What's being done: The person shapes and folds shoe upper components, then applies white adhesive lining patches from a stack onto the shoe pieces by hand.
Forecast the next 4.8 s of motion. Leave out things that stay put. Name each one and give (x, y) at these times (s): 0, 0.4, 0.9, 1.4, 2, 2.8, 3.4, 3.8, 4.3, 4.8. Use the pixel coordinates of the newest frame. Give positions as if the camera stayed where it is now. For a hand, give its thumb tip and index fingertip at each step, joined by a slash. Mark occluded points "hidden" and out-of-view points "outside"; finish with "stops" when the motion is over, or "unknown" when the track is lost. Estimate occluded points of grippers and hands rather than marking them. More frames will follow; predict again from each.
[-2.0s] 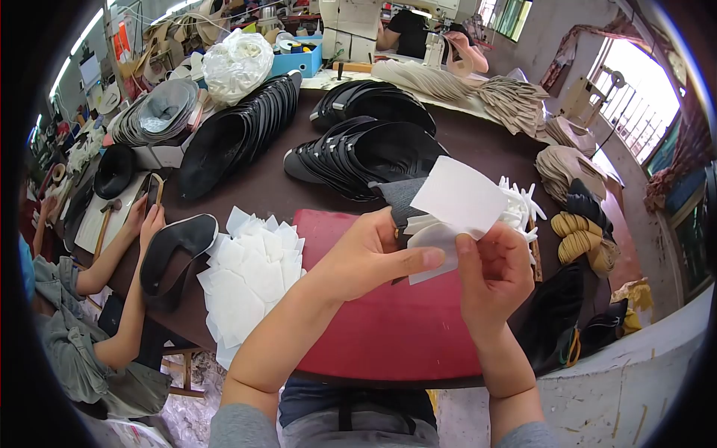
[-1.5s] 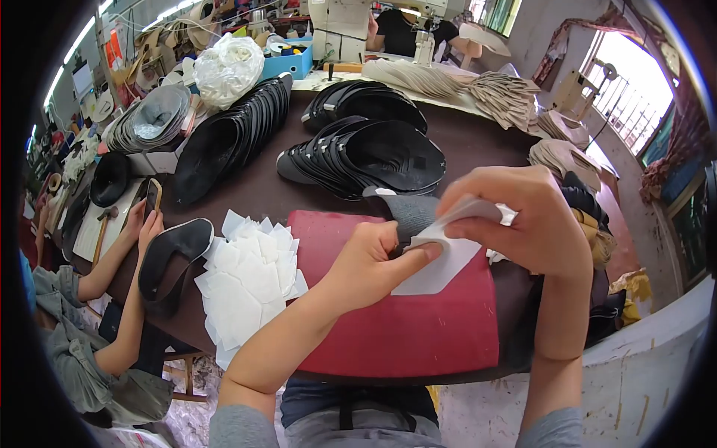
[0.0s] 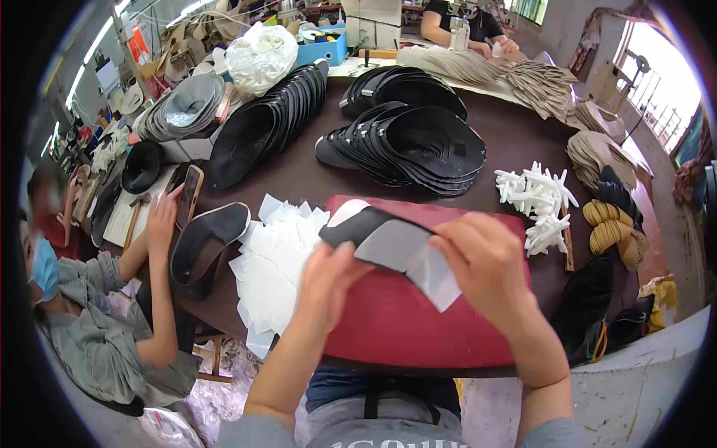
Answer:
dark shoe upper with white toe: (381, 239) (412, 249) (410, 270) (418, 213) (384, 300) (392, 301) (403, 289) (410, 280) (428, 233) (441, 236)
left hand: (346, 253)/(346, 234) (377, 269)/(381, 239) (390, 271)/(395, 260) (415, 325)/(438, 333) (415, 262)/(433, 252) (413, 266)/(427, 256) (425, 250)/(446, 246) (425, 252)/(440, 250) (385, 288)/(394, 282) (395, 270)/(414, 256)
right hand: (443, 233)/(450, 233) (475, 244)/(467, 258) (436, 271)/(431, 270) (473, 225)/(460, 216) (455, 278)/(452, 265) (456, 269)/(453, 273) (472, 263)/(467, 264) (478, 255)/(462, 265) (563, 242)/(563, 232) (567, 205)/(566, 204)

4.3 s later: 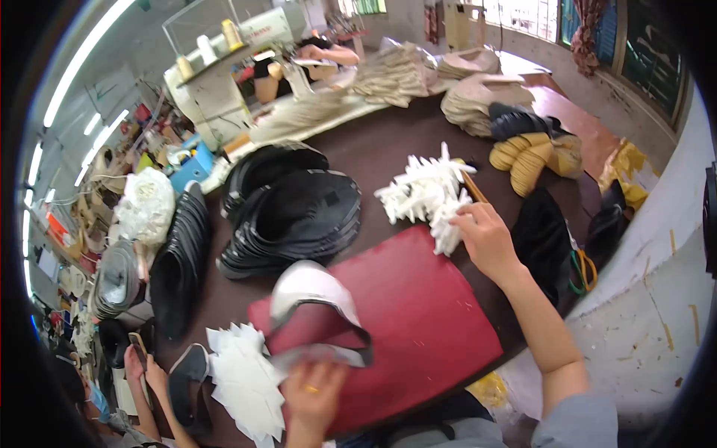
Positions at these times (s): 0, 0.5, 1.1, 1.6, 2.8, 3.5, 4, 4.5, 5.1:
dark shoe upper with white toe: (316, 314) (319, 316) (339, 332) (337, 334) (326, 334) (311, 343) (298, 347) (353, 361) (353, 359)
white foam strip: hidden hidden (342, 348) (335, 341) (329, 331) hidden hidden hidden hidden
left hand: (309, 374)/(306, 371) (300, 361)/(304, 347) (309, 341)/(322, 321) (317, 350)/(333, 331) (319, 351)/(313, 335) (306, 354)/(301, 344) (321, 361)/(308, 337) (303, 308)/(301, 283) (385, 411)/(382, 388)
right hand: (464, 229)/(457, 221) (448, 190)/(447, 188) (366, 345)/(350, 334) (350, 338)/(345, 328) (347, 330)/(344, 317) (325, 337)/(319, 332) (336, 329)/(328, 309) (397, 362)/(401, 351) (524, 342)/(529, 326)

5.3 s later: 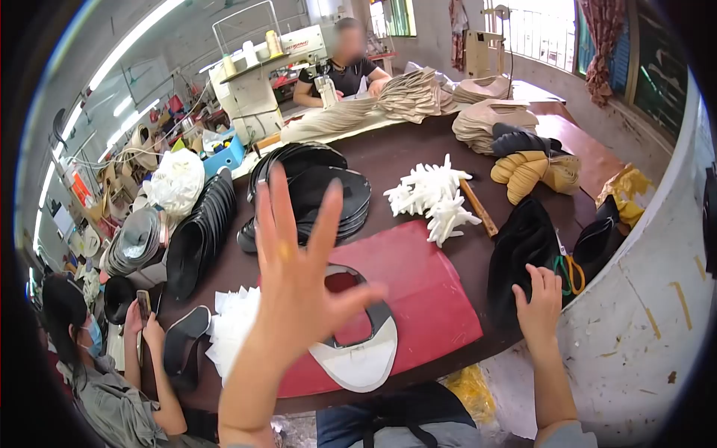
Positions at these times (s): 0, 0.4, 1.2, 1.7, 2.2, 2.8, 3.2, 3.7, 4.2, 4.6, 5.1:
black shoe lining piece: (518, 258) (518, 258) (522, 269) (375, 284) (331, 294) (309, 268) (321, 289) (328, 317) (311, 295) (302, 279) (339, 333)
left hand: (378, 279)/(339, 189) (316, 144)/(294, 93) (373, 392)/(375, 378) (349, 275)/(368, 269) (286, 276)/(297, 272) (272, 268)/(284, 265) (297, 274)/(295, 263) (311, 279)/(308, 278) (303, 272)/(323, 276) (290, 278)/(294, 271) (335, 357)/(327, 345)
right hand: (517, 290)/(523, 276) (523, 285)/(524, 274) (552, 259)/(554, 248) (370, 230)/(374, 218) (359, 238)/(359, 236) (341, 224)/(336, 218) (358, 256)/(349, 252) (350, 275)/(346, 279) (353, 247)/(355, 256) (347, 249)/(346, 244) (384, 340)/(381, 319)

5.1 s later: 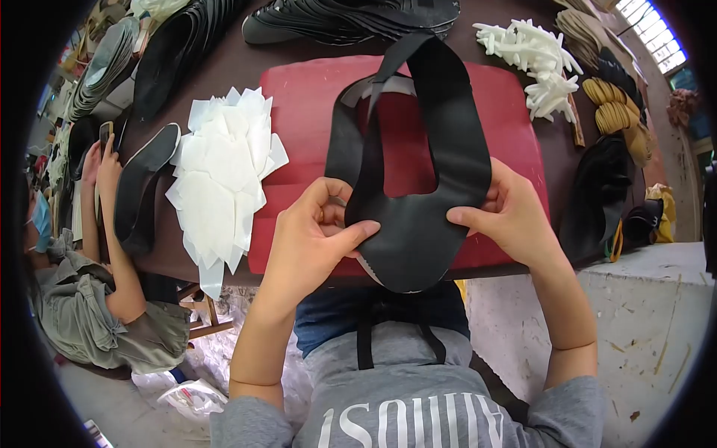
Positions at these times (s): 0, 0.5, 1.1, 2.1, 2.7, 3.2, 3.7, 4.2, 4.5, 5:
dark shoe upper with white toe: (345, 146) (345, 146) (345, 146) (345, 146) (329, 173) (352, 149) (364, 135) (368, 170) (460, 136) (412, 151)
black shoe lining piece: (420, 196) (421, 204) (421, 206) (421, 181) (393, 176) (402, 176) (398, 177) (410, 123) (498, 108) (446, 125)
left hand: (370, 225)/(355, 199) (371, 236)/(350, 212) (371, 243)/(352, 215) (446, 281)/(452, 233) (432, 255)/(440, 208) (450, 219)/(455, 177) (462, 200)/(457, 164) (472, 174)/(460, 153) (471, 172)/(464, 143) (489, 154)/(479, 126)
right hand: (456, 215)/(456, 178) (455, 222)/(455, 185) (456, 222)/(460, 192) (472, 175)/(467, 160) (473, 145)/(467, 126) (479, 151)/(479, 135) (496, 136)/(497, 127) (518, 111)/(509, 96) (515, 100)/(514, 100) (516, 102)/(525, 103)

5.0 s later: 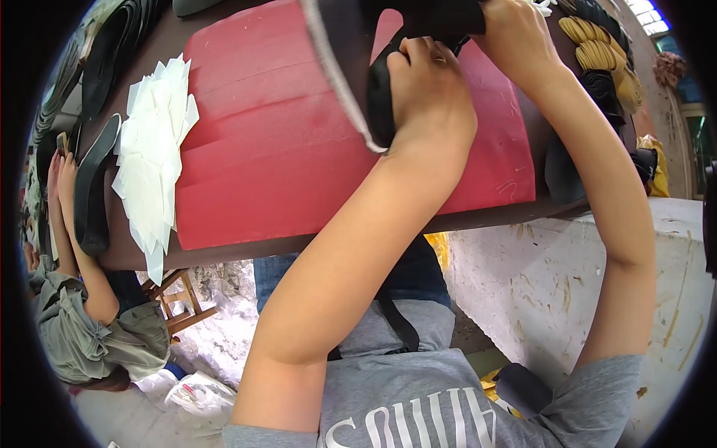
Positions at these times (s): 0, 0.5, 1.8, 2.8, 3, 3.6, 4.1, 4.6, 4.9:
dark shoe upper with white toe: (347, 90) (353, 37) (484, 30) (516, 63) (513, 64) (413, 25) (283, 96) (277, 99) (297, 123)
black shoe lining piece: (387, 56) (439, 8) hidden hidden hidden (390, 114) (311, 141) (304, 139) (317, 164)
left hand: (444, 83)/(427, 52) (433, 56)/(434, 45) (406, 82)/(399, 81) (417, 83)/(420, 69) (407, 92)/(405, 76) (305, 111)/(299, 106) (281, 174)/(278, 138) (274, 169)/(266, 132) (267, 182)/(275, 148)
right hand: (471, 22)/(483, 24) (470, 20)/(485, 20) (444, 42)/(439, 43) (508, 46)/(540, 60) (513, 55)/(533, 57) (440, 136)/(428, 93) (376, 169)/(350, 128) (355, 131)/(328, 108) (390, 142)/(364, 132)

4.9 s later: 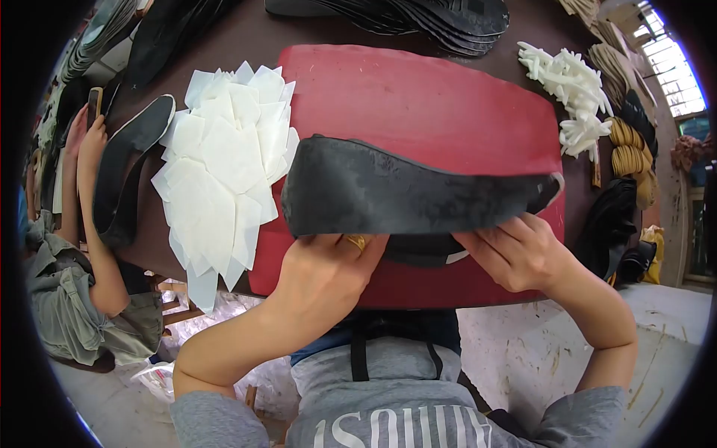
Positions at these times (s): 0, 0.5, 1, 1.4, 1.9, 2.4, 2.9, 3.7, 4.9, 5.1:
dark shoe upper with white toe: (409, 199) (409, 224) (403, 225) (401, 191) (425, 143) (468, 143) (503, 186) (535, 182) (463, 157) (500, 163)
black shoe lining piece: (420, 245) (429, 241) (436, 237) (442, 233) (470, 169) (495, 137) (511, 141) (545, 149) (500, 152) (534, 155)
left hand: (361, 244)/(383, 218) (347, 260)/(365, 232) (369, 287)/(382, 252) (383, 291)/(404, 249) (425, 268)/(460, 246) (461, 211)/(496, 191) (473, 158)/(459, 134) (406, 276)/(427, 252) (388, 297)/(397, 281) (426, 299)/(428, 280)
right hand: (483, 241)/(468, 229) (476, 241)/(458, 235) (475, 249)/(456, 237) (486, 277)/(473, 240) (467, 265)/(470, 199) (533, 92)/(487, 83) (571, 146)/(553, 123) (518, 297)/(525, 246) (469, 297)/(456, 275) (470, 306)/(462, 284)

